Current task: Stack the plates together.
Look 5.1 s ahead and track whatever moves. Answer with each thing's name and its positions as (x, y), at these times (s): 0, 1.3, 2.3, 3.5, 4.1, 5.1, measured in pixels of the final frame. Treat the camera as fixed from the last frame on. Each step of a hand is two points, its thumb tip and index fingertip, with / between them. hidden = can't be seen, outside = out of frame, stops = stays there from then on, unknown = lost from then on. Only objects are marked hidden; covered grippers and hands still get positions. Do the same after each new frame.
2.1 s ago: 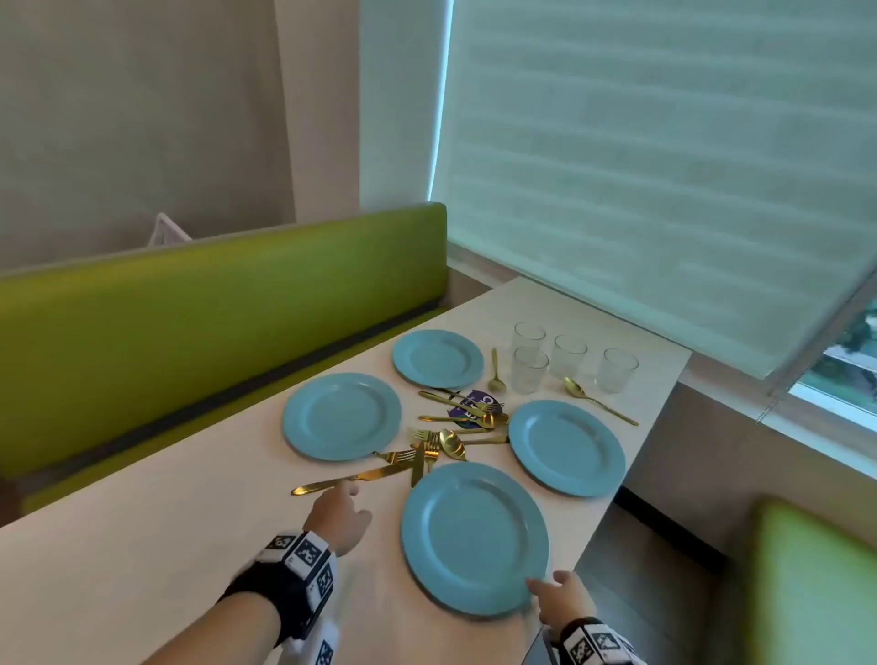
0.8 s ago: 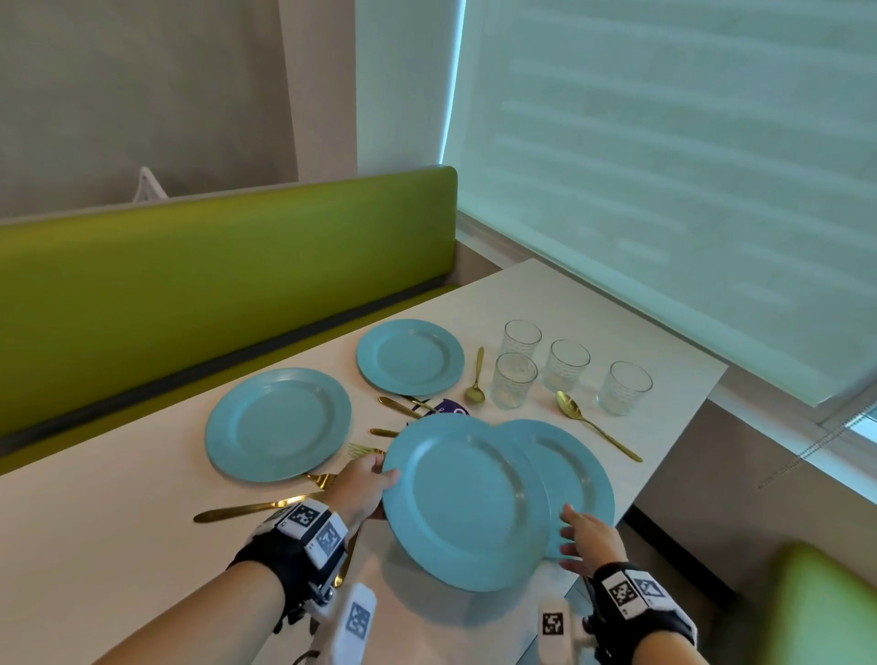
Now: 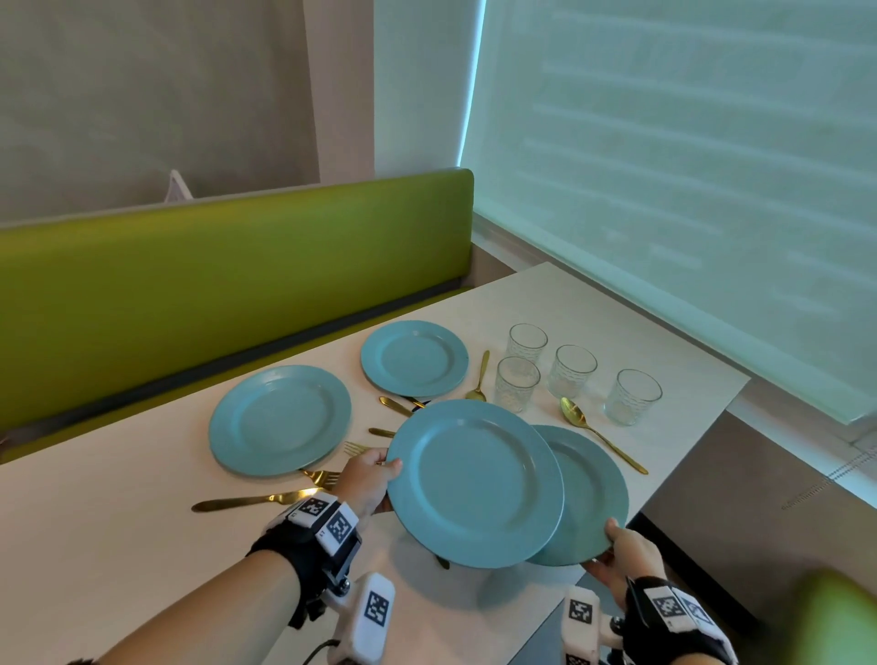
light blue plate: (476, 483) (386, 463) (322, 386) (300, 406) (323, 394) (237, 510)
light blue plate: (279, 420) (279, 420) (258, 402) hidden hidden hidden
left hand: (398, 463)/(408, 459) (244, 438)/(249, 460) (200, 404)/(208, 406) (210, 389)/(223, 389) (228, 376)/(244, 377) (140, 499)/(114, 502)
right hand: (606, 523)/(600, 525) (447, 427)/(438, 438) (383, 345)/(368, 361) (445, 380)/(452, 384) (448, 360)/(441, 367) (312, 493)/(289, 508)

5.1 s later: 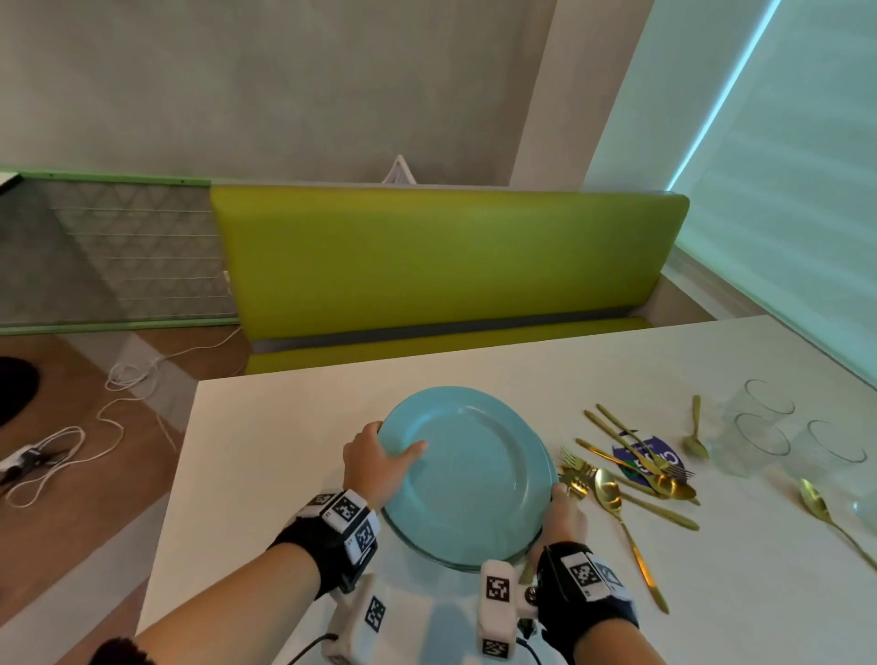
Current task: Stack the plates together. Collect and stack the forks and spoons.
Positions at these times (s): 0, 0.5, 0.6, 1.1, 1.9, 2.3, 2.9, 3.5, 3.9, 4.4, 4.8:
light blue plate: (466, 474) (378, 505) (367, 514) (340, 514) (290, 445) (291, 436) (269, 438) stops
gold fork: (513, 456) (513, 456) (513, 456) (513, 456) (513, 456) (513, 456) (513, 456) (513, 456) (506, 456) (506, 400) (514, 434)
left hand: (430, 441)/(397, 434) (304, 472)/(299, 476) (287, 482)/(287, 487) (246, 468)/(245, 489) (200, 399)/(193, 429) (206, 394)/(192, 422) (315, 383)/(290, 368) (496, 457)/(513, 443) (505, 446)/(506, 449) (513, 395)/(512, 400) (524, 418)/(525, 422)
right hand: (547, 487)/(530, 493) (454, 489)/(440, 503) (446, 498)/(437, 509) (409, 484)/(404, 500) (354, 406)/(329, 431) (343, 387)/(332, 419) (468, 447)/(456, 443) (630, 520)/(621, 517) (602, 512)/(594, 511) (564, 504)/(569, 520) (567, 512)/(576, 524)

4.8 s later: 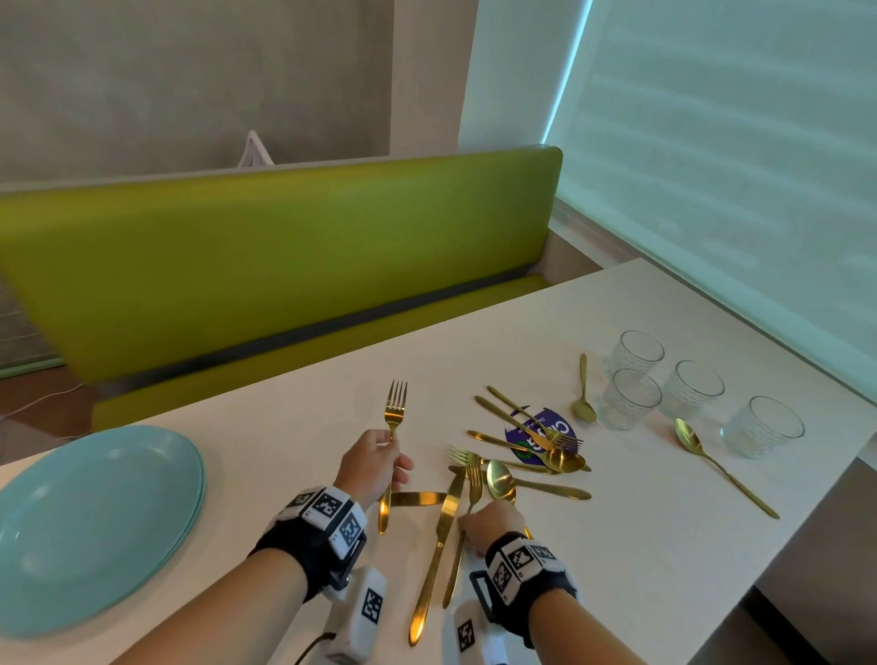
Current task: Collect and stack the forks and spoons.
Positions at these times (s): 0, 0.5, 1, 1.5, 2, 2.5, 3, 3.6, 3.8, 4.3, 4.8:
gold fork: (389, 452) (433, 464) (449, 444) (418, 442) (415, 437) (427, 431) (438, 434) (433, 430) (420, 425) (416, 428) (401, 441)
gold fork: (463, 529) (448, 460) (454, 441) hidden hidden hidden hidden hidden hidden hidden hidden
gold fork: (502, 463) (501, 463) (501, 462) (501, 461) (491, 436) (454, 419) (445, 432) hidden hidden hidden hidden
gold fork: (532, 418) (532, 418) (532, 418) (532, 418) (532, 418) (532, 418) (532, 418) (532, 418) (532, 418) (526, 414) (454, 451)
left hand: (396, 434)/(399, 436) (440, 439)/(451, 454) (448, 435)/(462, 447) (418, 428)/(435, 437) (418, 428)/(432, 432) (432, 418)/(444, 424) (438, 420)/(453, 429) (433, 417)/(447, 421) (423, 415)/(435, 417) (420, 418)/(431, 419) (407, 431)/(417, 439)
right hand: (462, 518)/(471, 531) (441, 454)/(450, 468) (450, 446)/(456, 450) (514, 450)/(506, 447) (500, 446)/(495, 442) (455, 423)/(451, 426) (443, 434)/(446, 439) (449, 421)/(446, 425) (509, 401)/(505, 406) (539, 414)/(537, 419) (460, 429)/(455, 429)

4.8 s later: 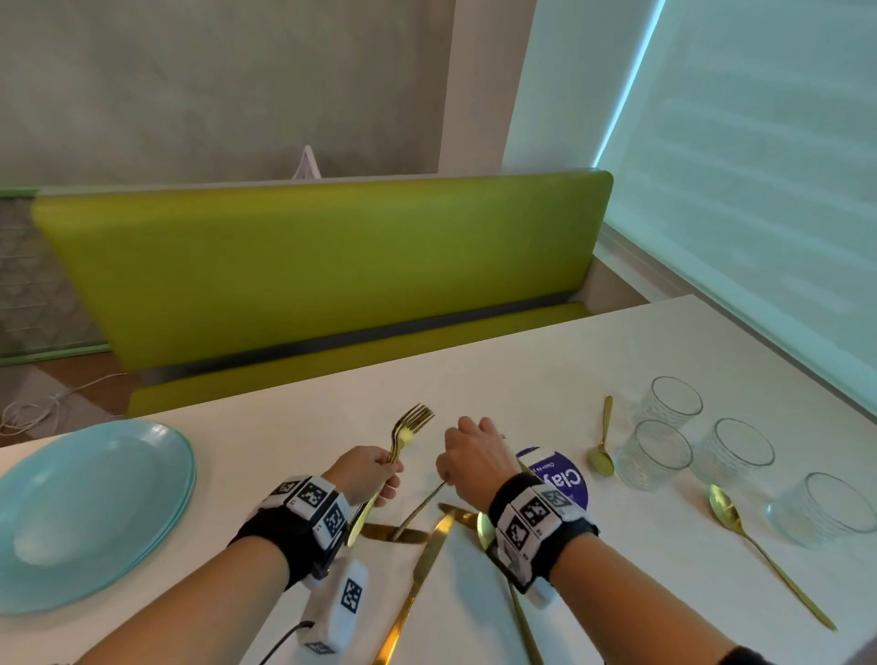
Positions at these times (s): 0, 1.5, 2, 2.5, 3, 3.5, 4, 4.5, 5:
gold fork: (385, 470) (432, 555) (445, 539) (468, 503) (443, 478) (415, 467) (415, 465) (390, 483) (420, 636)
gold spoon: (510, 587) (513, 584) (512, 573) (482, 493) (437, 474) (417, 467) (420, 468) (399, 478) hidden
gold spoon: (604, 437) (604, 437) (604, 437) (604, 437) (604, 437) (606, 421) (571, 419) (490, 477) (447, 602)
left hand: (393, 460)/(403, 470) (443, 548)/(449, 556) (458, 529)/(462, 532) (481, 492)/(488, 495) (450, 465)/(454, 471) (427, 456)/(430, 466) (430, 455)/(434, 461) (403, 486)/(408, 480) (426, 657)/(446, 648)
right hand: (447, 466)/(444, 466) (516, 591)/(525, 578) (514, 577)/(521, 589) (481, 504)/(482, 515) (468, 465)/(465, 470) (581, 415)/(578, 415) (575, 428)/(579, 435) (468, 493)/(466, 487) (449, 629)/(446, 619)

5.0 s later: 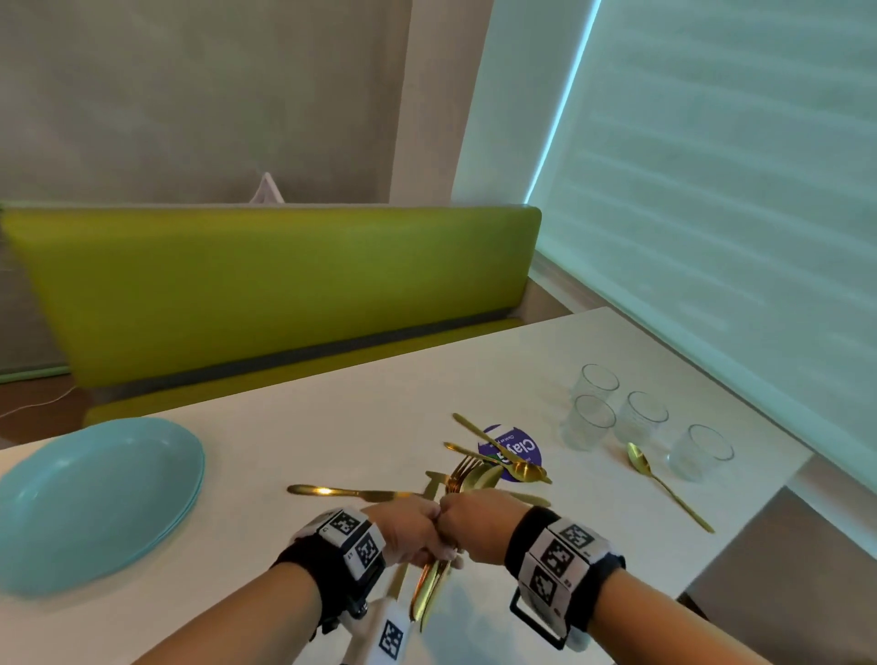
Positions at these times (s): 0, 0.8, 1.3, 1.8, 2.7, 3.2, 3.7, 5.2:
gold fork: (438, 542) (509, 514) (506, 480) (499, 478) (484, 471) (467, 471) (415, 485) outside
gold spoon: (454, 521) (519, 491) (510, 471) (503, 470) hidden hidden hidden hidden
gold spoon: (665, 485) (665, 485) (655, 486) (638, 495) (481, 468) (462, 468) hidden hidden
left hand: (444, 558)/(460, 545) (524, 519)/(528, 503) (519, 477)/(520, 476) (510, 475)/(510, 471) (492, 465)/(496, 457) (481, 479)/(478, 463) (432, 487)/(429, 474) outside
right hand: (461, 531)/(455, 531) (521, 486)/(514, 486) (665, 482)/(667, 483) (656, 492)/(653, 495) (495, 465)/(493, 469) (506, 453)/(507, 458) (494, 459)/(495, 457) outside

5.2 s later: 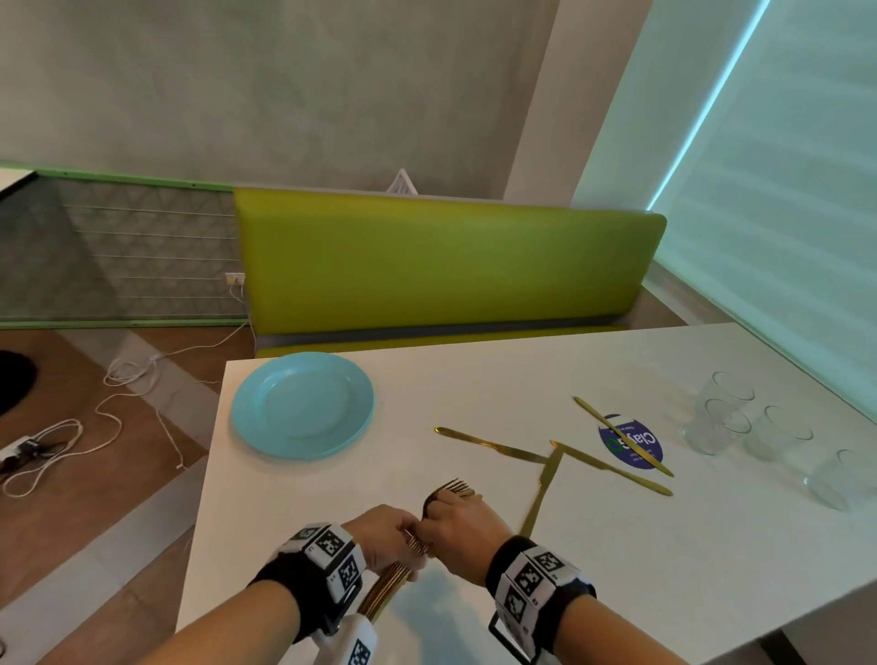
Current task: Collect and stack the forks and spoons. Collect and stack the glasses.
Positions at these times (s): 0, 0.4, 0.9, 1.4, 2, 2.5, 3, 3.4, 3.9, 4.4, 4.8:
gold fork: (408, 551) (318, 605) (299, 639) (295, 631) (307, 627) hidden hidden hidden hidden hidden hidden
clear drinking glass: (715, 426) (715, 426) (715, 426) (715, 426) (715, 426) (715, 426) (716, 427) (689, 408) (656, 399) (613, 375) (590, 379)
left hand: (418, 567)/(428, 554) (306, 631)/(306, 621) (297, 655)/(309, 637) (314, 651)/(296, 625) (403, 515)/(358, 520) (602, 414)/(592, 417) (629, 398)/(624, 399) (658, 423)/(635, 390) (672, 425)/(649, 389) (629, 401)/(591, 364) (603, 404)/(567, 367)
right hand: (442, 590)/(436, 570) (441, 614)/(450, 586) (450, 542)/(457, 535) (468, 532)/(473, 526) (544, 518)/(546, 516) (703, 476)/(729, 471) (688, 433)/(733, 433) (670, 424)/(688, 409) (654, 427)/(645, 403) (689, 402)/(734, 419) (695, 397)/(729, 409)

